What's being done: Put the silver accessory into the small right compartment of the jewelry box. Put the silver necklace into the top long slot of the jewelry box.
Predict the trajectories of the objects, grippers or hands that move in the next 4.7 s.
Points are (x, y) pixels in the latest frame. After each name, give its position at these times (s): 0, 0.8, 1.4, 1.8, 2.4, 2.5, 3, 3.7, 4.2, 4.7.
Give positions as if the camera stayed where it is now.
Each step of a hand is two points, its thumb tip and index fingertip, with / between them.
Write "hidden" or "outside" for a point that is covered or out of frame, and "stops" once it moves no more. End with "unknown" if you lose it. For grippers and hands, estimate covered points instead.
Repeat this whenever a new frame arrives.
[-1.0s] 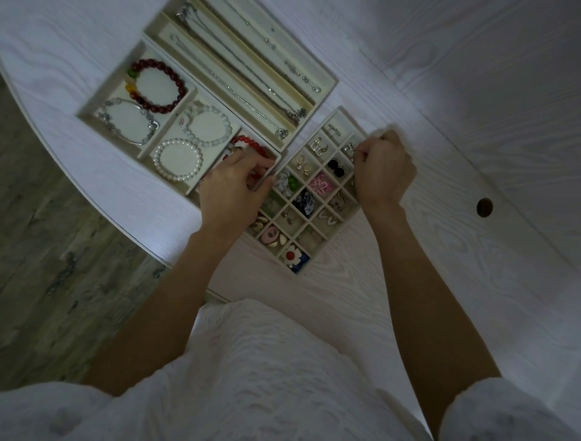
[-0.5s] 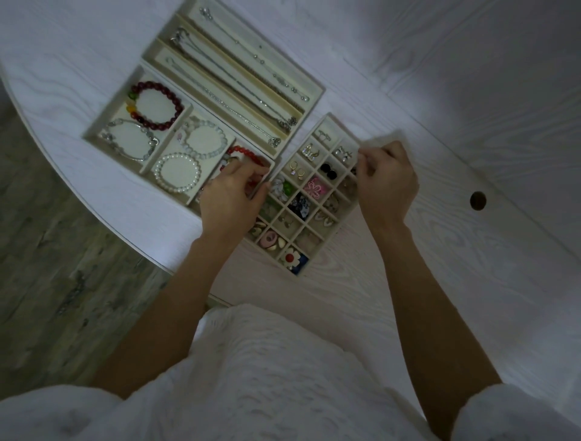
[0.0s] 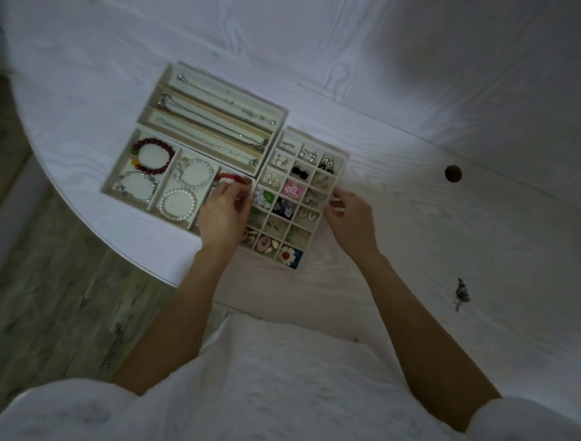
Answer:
silver chain necklace: (462, 293) (451, 293) (465, 295) (289, 228) (166, 114) (173, 119) (182, 124) (186, 129) stops
left hand: (251, 192)/(246, 188) (304, 243)/(311, 223) (389, 270)/(399, 271) (208, 231)/(216, 226) (127, 87)/(121, 88) (140, 103)/(131, 97) (158, 112)/(163, 112) (157, 139)/(155, 131) (142, 131)/(146, 131) (144, 135)/(145, 130)
right hand: (324, 202)/(324, 191) (435, 293)/(433, 281) (434, 258)/(430, 249) (344, 193)/(328, 184) (253, 154)/(251, 150) (258, 159)/(260, 155) (251, 162)/(255, 162) (250, 161)/(252, 161) (247, 167)/(244, 166) (248, 172)/(247, 167)

